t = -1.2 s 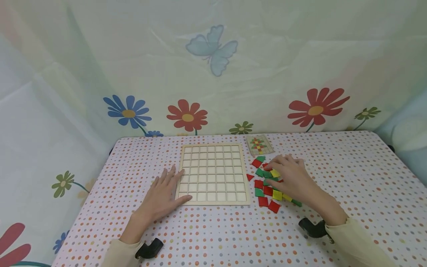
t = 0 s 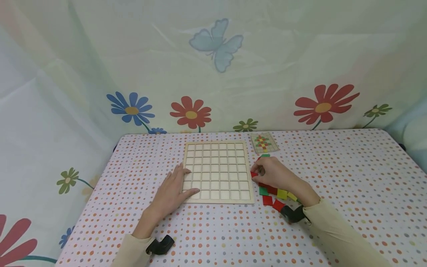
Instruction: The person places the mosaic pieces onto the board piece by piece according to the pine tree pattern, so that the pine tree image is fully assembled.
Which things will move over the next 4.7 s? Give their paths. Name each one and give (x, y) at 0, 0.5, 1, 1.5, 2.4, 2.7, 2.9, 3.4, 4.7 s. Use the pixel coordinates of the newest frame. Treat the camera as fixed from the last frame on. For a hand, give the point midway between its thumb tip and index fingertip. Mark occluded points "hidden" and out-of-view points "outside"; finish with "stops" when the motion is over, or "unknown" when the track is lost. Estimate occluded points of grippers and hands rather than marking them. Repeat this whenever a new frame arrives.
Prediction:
red triangle mosaic tile: (254, 174) (256, 174) (257, 175) (254, 166) (219, 150) (220, 147) (218, 146) stops
right hand: (261, 177) (261, 176) (264, 177) (262, 169) (228, 151) (229, 145) (226, 144) (224, 145) (242, 160)

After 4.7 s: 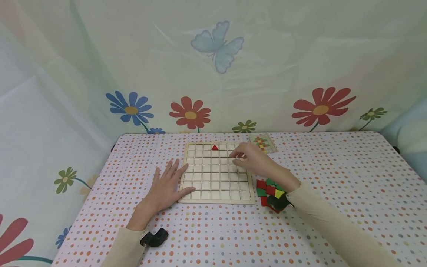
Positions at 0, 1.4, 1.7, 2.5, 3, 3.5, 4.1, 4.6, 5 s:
green quarter-circle mosaic tile: (261, 192) (261, 192) (260, 193) (258, 194) (239, 174) (212, 153) (208, 154) stops
right hand: (241, 161) (267, 196) (265, 197) (264, 196) (248, 173) (222, 152) (217, 152) stops

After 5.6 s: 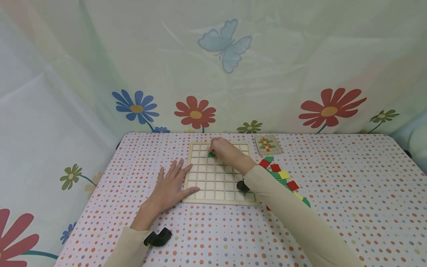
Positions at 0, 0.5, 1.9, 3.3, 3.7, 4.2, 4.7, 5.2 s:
red square mosaic tile: (268, 208) (268, 208) (272, 205) (256, 179) (233, 160) (220, 152) stops
right hand: (220, 153) (239, 168) (276, 209) (262, 181) (241, 159) (229, 150) stops

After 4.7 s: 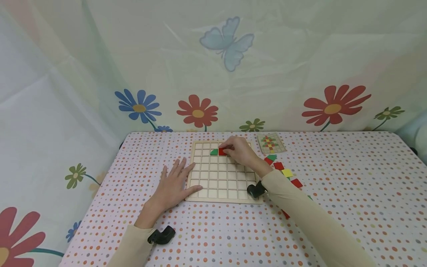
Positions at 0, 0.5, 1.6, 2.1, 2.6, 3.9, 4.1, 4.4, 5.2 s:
green quarter-circle mosaic tile: (271, 172) (271, 172) (271, 172) (271, 172) (271, 172) (270, 170) (269, 171) (267, 167) (237, 151)
right hand: (231, 150) (229, 150) (251, 164) (278, 176) (278, 176) (276, 173) (277, 175) (274, 171) (246, 150)

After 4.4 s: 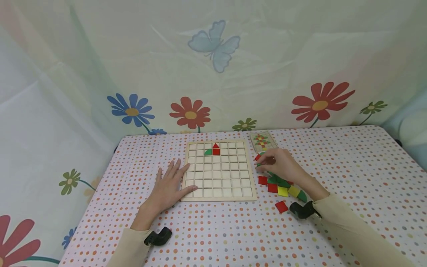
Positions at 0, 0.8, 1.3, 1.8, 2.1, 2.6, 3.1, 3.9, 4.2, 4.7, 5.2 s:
green quarter-circle mosaic tile: (260, 164) (231, 150) (224, 152) stops
right hand: (267, 168) (239, 148) (231, 149) (230, 149) (231, 149) (235, 151) (264, 174) (279, 183) stops

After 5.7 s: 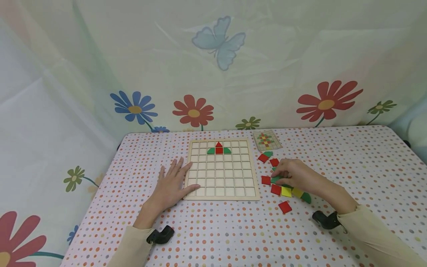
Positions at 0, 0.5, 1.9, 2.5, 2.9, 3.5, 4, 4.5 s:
green quarter-circle mosaic tile: (275, 179) (275, 180) (202, 157) stops
right hand: (283, 183) (282, 184) (211, 155) (210, 158) (210, 158) (218, 160) (271, 180) (291, 211)

